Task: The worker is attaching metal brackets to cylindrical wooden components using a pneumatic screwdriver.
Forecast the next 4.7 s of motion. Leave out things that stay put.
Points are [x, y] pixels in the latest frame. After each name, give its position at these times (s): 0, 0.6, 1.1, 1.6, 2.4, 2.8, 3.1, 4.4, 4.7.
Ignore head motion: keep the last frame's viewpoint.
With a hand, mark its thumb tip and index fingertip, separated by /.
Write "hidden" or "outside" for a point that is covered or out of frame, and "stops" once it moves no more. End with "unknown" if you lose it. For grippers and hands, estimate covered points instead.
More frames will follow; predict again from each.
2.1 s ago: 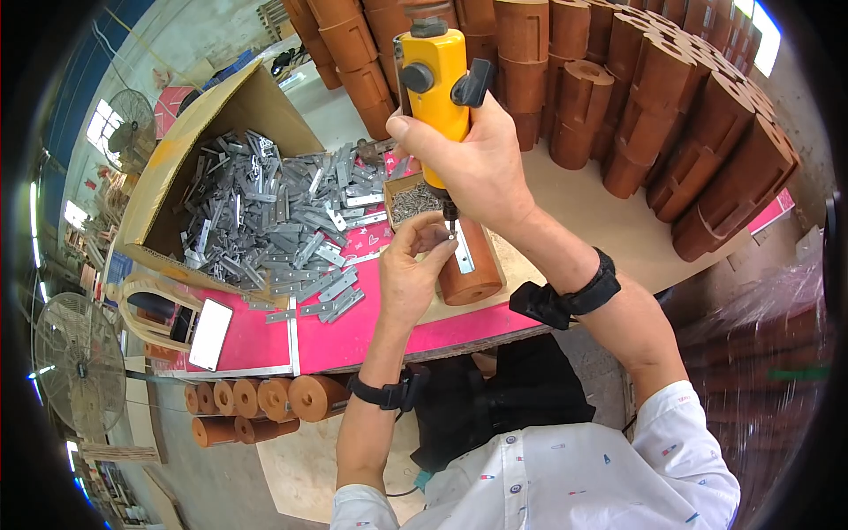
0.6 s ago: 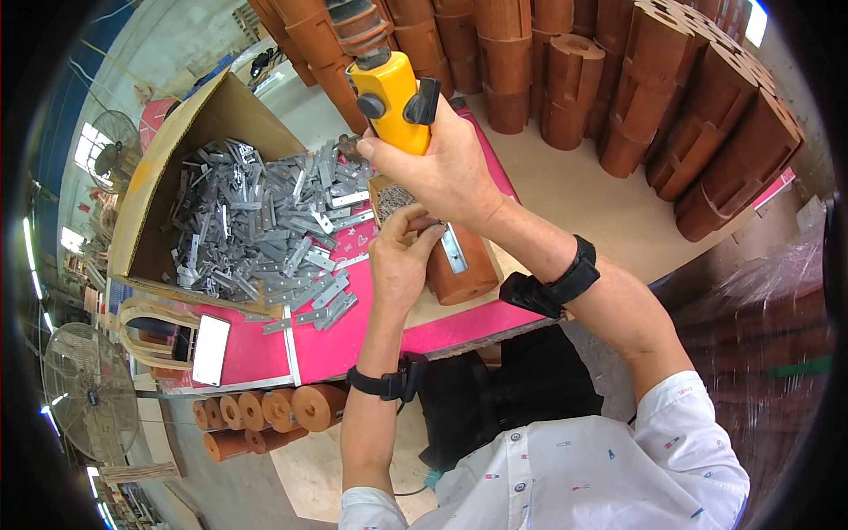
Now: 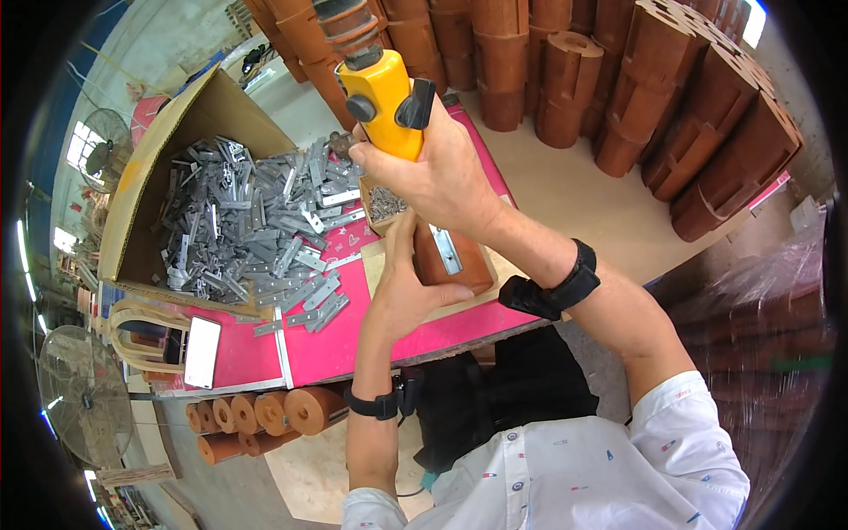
yellow pneumatic screwdriver: [386, 106] [387, 118] [395, 118] [387, 120] [390, 113] [389, 84] [394, 103] [393, 121] [395, 122]
small metal screw: hidden hidden hidden hidden [395, 193] [419, 250] [435, 249] [445, 253] [445, 253]
left hand: [467, 285]/[424, 208] [476, 299]/[412, 210] [469, 298]/[413, 209] [402, 186]/[401, 171] [391, 198]/[390, 187] [418, 256]/[408, 237] [435, 258]/[422, 234] [441, 257]/[433, 238] [440, 257]/[432, 238]
right hand: [356, 157]/[384, 111] [356, 170]/[381, 115] [363, 168]/[385, 121] [360, 169]/[381, 111] [363, 160]/[387, 112] [348, 139]/[379, 98] [347, 161]/[371, 111] [359, 174]/[387, 133] [361, 176]/[390, 133]

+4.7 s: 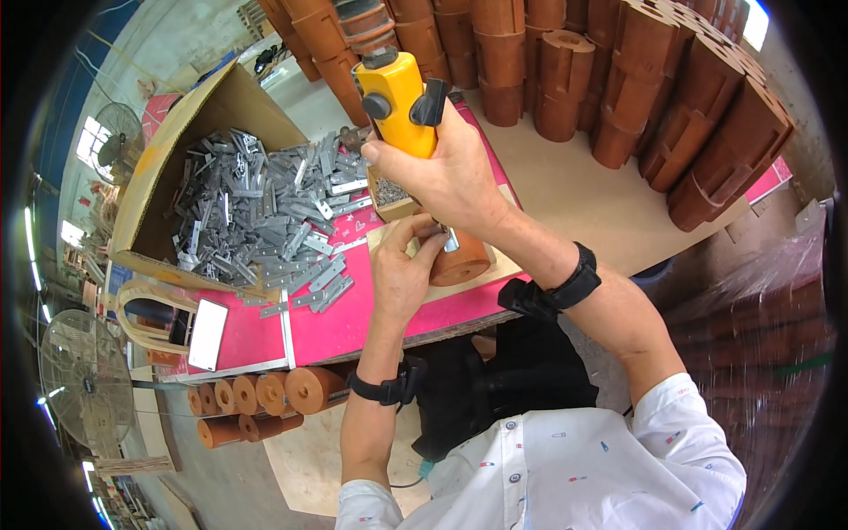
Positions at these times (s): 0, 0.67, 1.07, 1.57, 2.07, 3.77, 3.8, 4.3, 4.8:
yellow pneumatic screwdriver: [399, 106] [407, 111] [411, 117] [405, 115] [503, 130] [517, 146] [517, 146] [514, 147] [509, 143]
flat metal bracket: hidden hidden hidden hidden hidden [341, 282] [341, 282] [344, 280] [356, 249]
left hand: [441, 239]/[435, 222] [474, 277]/[423, 197] [477, 278]/[430, 202] [469, 278]/[429, 199] [482, 277]/[470, 216] [352, 268]/[355, 259] [353, 267]/[356, 258] [356, 264]/[356, 257] [376, 238]/[364, 231]
right hand: [368, 152]/[395, 116] [371, 162]/[395, 116] [378, 168]/[401, 121] [380, 161]/[401, 123] [469, 171]/[481, 134] [490, 173]/[488, 149] [490, 173]/[488, 149] [487, 174]/[486, 152] [476, 177]/[483, 146]

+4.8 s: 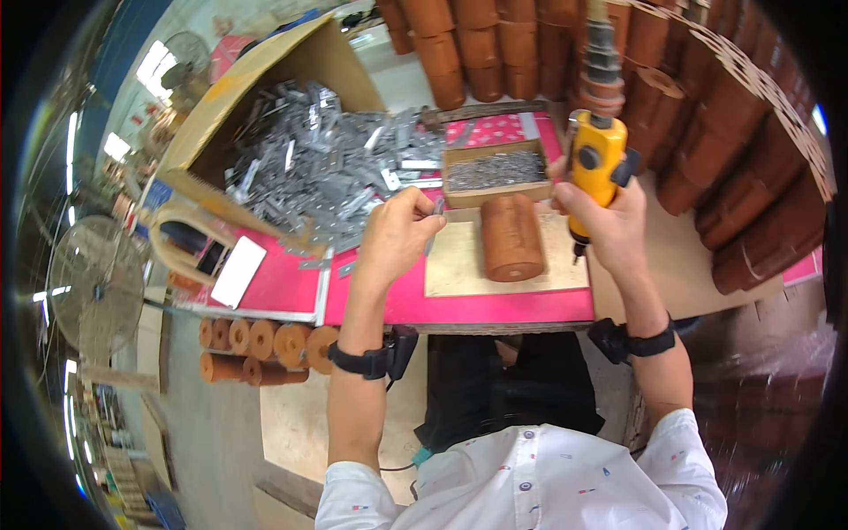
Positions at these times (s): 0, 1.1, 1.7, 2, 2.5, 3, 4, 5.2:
yellow pneumatic screwdriver: [595, 166] [581, 148] [581, 147] [594, 146] [592, 148] [549, 82] [511, 80] [499, 82]
flat metal bracket: [433, 225] [512, 218] [514, 224] stops
small metal screw: hidden hidden hidden hidden [488, 153] [503, 211] stops
left hand: [440, 220]/[429, 211] [511, 203]/[506, 192] [491, 184]/[490, 178] [496, 187]/[497, 182] [484, 157]/[485, 153] [501, 215]/[500, 194] [507, 220]/[505, 198] [507, 228]/[496, 191]
right hand: [558, 189]/[569, 161] [547, 175]/[560, 145] [540, 173]/[554, 144] [551, 176]/[565, 147] [551, 178]/[563, 150] [505, 110]/[519, 84] [473, 103]/[494, 80] [467, 110]/[498, 90]

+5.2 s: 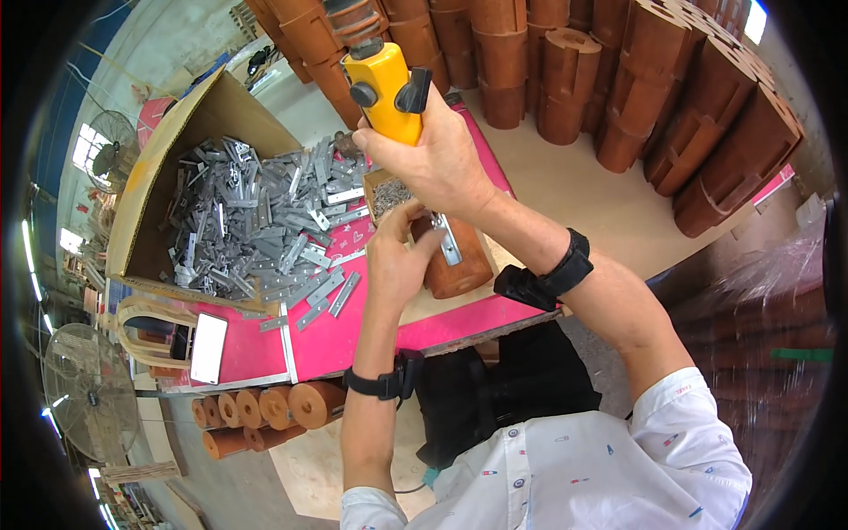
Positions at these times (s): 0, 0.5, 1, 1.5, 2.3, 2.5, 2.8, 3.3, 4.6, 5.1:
yellow pneumatic screwdriver: [386, 97] [386, 104] [391, 112] [389, 117] [387, 111] [388, 107] [389, 104] [400, 97] [401, 100] [395, 103]
small metal screw: hidden hidden hidden hidden hidden [395, 200] [406, 241] [444, 243] stops
left hand: [443, 239]/[423, 203] [477, 285]/[414, 197] [474, 287]/[413, 199] [410, 195]/[400, 166] [409, 174]/[400, 165] [391, 205]/[382, 203] [403, 249]/[401, 233] [442, 254]/[431, 228] [438, 250]/[430, 227] [440, 245]/[431, 225]
right hand: [358, 139]/[388, 104] [356, 147]/[383, 104] [364, 159]/[385, 113] [363, 162]/[380, 114] [362, 153]/[387, 110] [363, 153]/[386, 111] [363, 146]/[385, 107] [356, 153]/[381, 106] stops

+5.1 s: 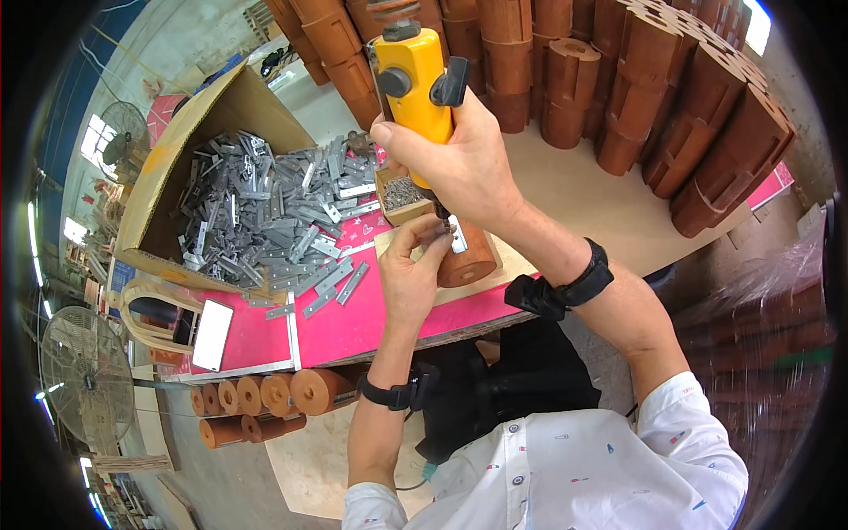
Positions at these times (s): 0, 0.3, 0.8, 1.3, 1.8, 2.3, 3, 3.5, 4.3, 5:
yellow pneumatic screwdriver: [413, 97] [410, 97] [413, 99] [415, 108] [414, 110] [413, 110] [431, 117] [430, 122] [524, 143] [548, 154]
left hand: [447, 237]/[439, 218] [450, 238]/[443, 221] [449, 237]/[443, 217] [449, 239]/[443, 222] [450, 239]/[445, 224] [452, 246]/[441, 223] [481, 278]/[428, 200] [476, 280]/[430, 202] [472, 275]/[466, 217] [487, 275]/[445, 207]
right hand: [377, 137]/[400, 102] [377, 138]/[399, 103] [379, 140]/[400, 103] [384, 149]/[405, 111] [384, 151]/[405, 112] [384, 155]/[406, 114] [393, 162]/[416, 119] [395, 169]/[416, 122] [495, 175]/[506, 138] [522, 169]/[515, 148]

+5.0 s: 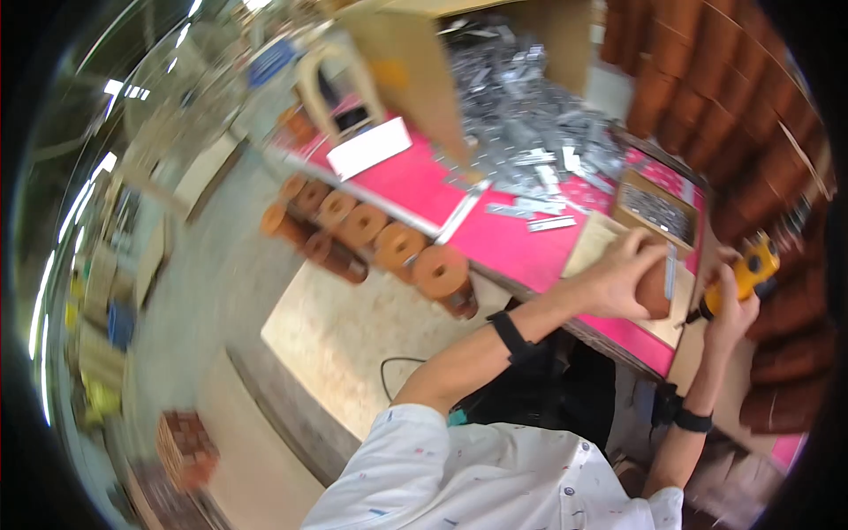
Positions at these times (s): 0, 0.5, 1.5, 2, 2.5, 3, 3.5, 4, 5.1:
yellow pneumatic screwdriver: [742, 276] [738, 271] [729, 280] [728, 287] [729, 297] [729, 297] [710, 283] [720, 274] [757, 319]
brown wooden cylinder: [656, 281] [282, 254] [303, 241] [298, 239] [298, 239] [298, 239] [298, 239] [298, 239] hidden
flat metal bracket: [670, 276] [302, 229] hidden hidden hidden hidden hidden hidden hidden
left hand: [645, 313]/[664, 242] [256, 273]/[265, 241] [278, 248]/[291, 250] [353, 266]/[317, 266] [351, 269]/[326, 274] [339, 269]/[317, 274] [303, 330]/[293, 322] [495, 234]/[494, 207] [716, 222]/[712, 175]
right hand: [723, 268]/[728, 251] [723, 265]/[724, 252] [712, 274]/[726, 251] [711, 280]/[723, 261] [713, 288]/[732, 264] [713, 289]/[731, 264] [678, 280]/[689, 270] [697, 282]/[727, 253] [743, 329]/[770, 305]

